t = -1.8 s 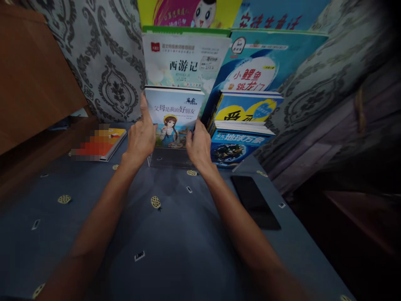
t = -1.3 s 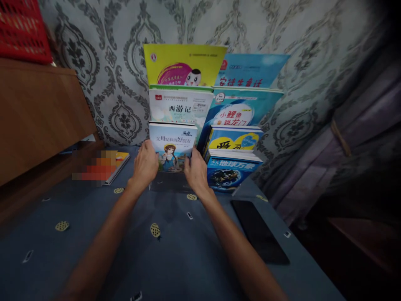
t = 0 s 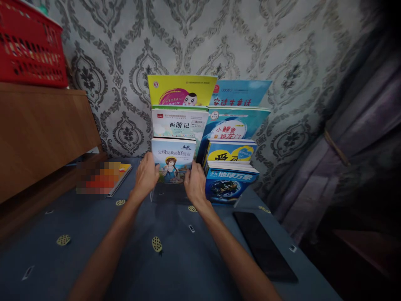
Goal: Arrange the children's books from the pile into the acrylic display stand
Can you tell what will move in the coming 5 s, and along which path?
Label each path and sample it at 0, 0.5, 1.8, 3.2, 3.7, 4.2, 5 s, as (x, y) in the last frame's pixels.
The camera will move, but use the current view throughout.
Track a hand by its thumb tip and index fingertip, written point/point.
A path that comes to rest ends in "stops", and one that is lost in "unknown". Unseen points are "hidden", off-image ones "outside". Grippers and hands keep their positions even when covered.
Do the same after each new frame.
left hand: (156, 165)/(157, 161) (156, 165)/(157, 160) (212, 175)/(209, 156) (157, 134)/(153, 118) (153, 119)/(148, 107) unknown
right hand: (190, 171)/(187, 161) (190, 171)/(187, 162) (249, 155)/(257, 143) unknown

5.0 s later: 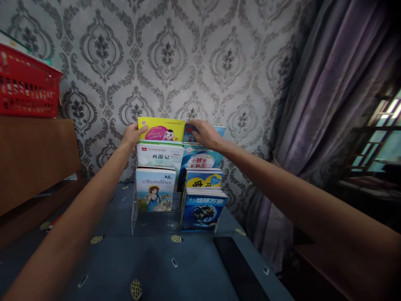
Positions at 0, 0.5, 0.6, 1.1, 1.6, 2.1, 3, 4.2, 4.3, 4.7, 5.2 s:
left hand: (150, 127)/(148, 126) (151, 125)/(149, 123) (151, 126)/(149, 124) (150, 127)/(148, 125) (150, 127)/(149, 126) (150, 128)/(152, 126) (155, 136)/(156, 131) (138, 117)/(153, 125) (138, 117)/(153, 126) (114, 159)/(117, 165) unknown
right hand: (194, 132)/(183, 125) (195, 131)/(188, 126) (194, 131)/(188, 126) (187, 130)/(186, 123) (184, 128)/(184, 125) (184, 128)/(184, 122) (186, 129)/(184, 129) (189, 128)/(181, 122) (189, 128)/(181, 121) (178, 157)/(166, 150) (121, 282)/(110, 285)

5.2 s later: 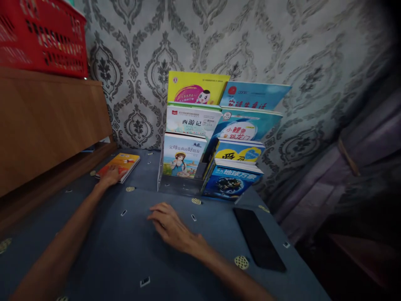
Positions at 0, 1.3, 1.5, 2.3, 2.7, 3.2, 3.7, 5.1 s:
orange illustrated paperback book: hidden (123, 188) (124, 187) (133, 219) (171, 253) (172, 257) (174, 258) (187, 223)
right hand: (154, 221)/(146, 221) (157, 227)/(149, 227) (157, 227)/(149, 227) (161, 221)/(153, 219) (147, 246)/(139, 236) (167, 258)/(170, 226) (179, 256)/(181, 228) (208, 226)/(203, 209)

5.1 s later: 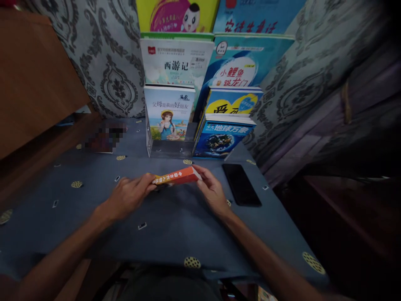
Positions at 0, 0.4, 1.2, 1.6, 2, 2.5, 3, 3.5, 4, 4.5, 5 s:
orange illustrated paperback book: (175, 177) (168, 172) (168, 188) (169, 190) (168, 191) (170, 189) (169, 190) (170, 189) (170, 189) (169, 189) (166, 189)
left hand: (152, 185)/(154, 183) (144, 162)/(147, 173) (160, 172)/(161, 162) (163, 169)/(165, 162) (163, 170)/(165, 162) (174, 199)/(183, 191) (173, 220)/(188, 215) (177, 224)/(189, 208) (165, 178)/(166, 167) stops
right hand: (196, 177)/(192, 165) (181, 172)/(177, 168) (175, 175)/(174, 179) (178, 171)/(175, 170) (177, 170)/(174, 162) (181, 169)/(177, 161) (181, 169)/(177, 161) (186, 169)/(181, 159) (185, 192)/(181, 181) (186, 182)/(185, 174) (184, 168)/(183, 171)

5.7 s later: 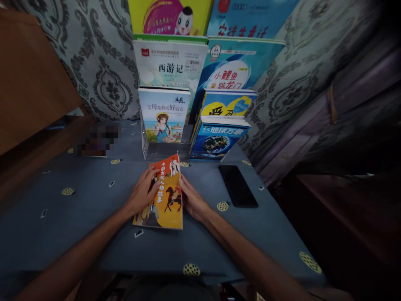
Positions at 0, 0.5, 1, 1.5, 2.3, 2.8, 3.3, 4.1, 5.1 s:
orange illustrated paperback book: (161, 192) (161, 190) (157, 192) (151, 201) (142, 188) (141, 190) (141, 192) (138, 197) (137, 197)
left hand: (159, 180)/(161, 171) (148, 169)/(146, 166) (148, 169)/(148, 169) (150, 168)/(151, 168) (161, 195)/(177, 190) (164, 196)/(177, 192) (140, 210)/(155, 208) (149, 229)/(151, 219) (123, 241)/(133, 231)
right hand: (176, 179)/(171, 171) (176, 181)/(173, 173) (174, 184)/(170, 176) (176, 182)/(170, 182) (177, 183)/(174, 180) (180, 185)/(173, 181) (173, 195)/(166, 192) (166, 182)/(155, 176) (174, 233)/(154, 229)

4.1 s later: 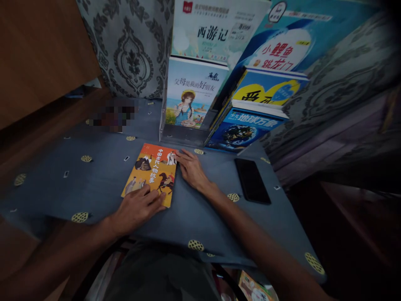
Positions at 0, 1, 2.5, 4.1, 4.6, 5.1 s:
orange illustrated paperback book: (152, 174) (153, 174) (156, 176) (180, 176) (176, 179) (176, 171)
left hand: (161, 204)/(164, 196) (138, 210)/(147, 202) unknown
right hand: (180, 165)/(169, 158) (184, 211)/(166, 205) (170, 161)/(179, 147) (205, 181)/(194, 176) (199, 191)/(190, 189) (195, 183)/(190, 180)

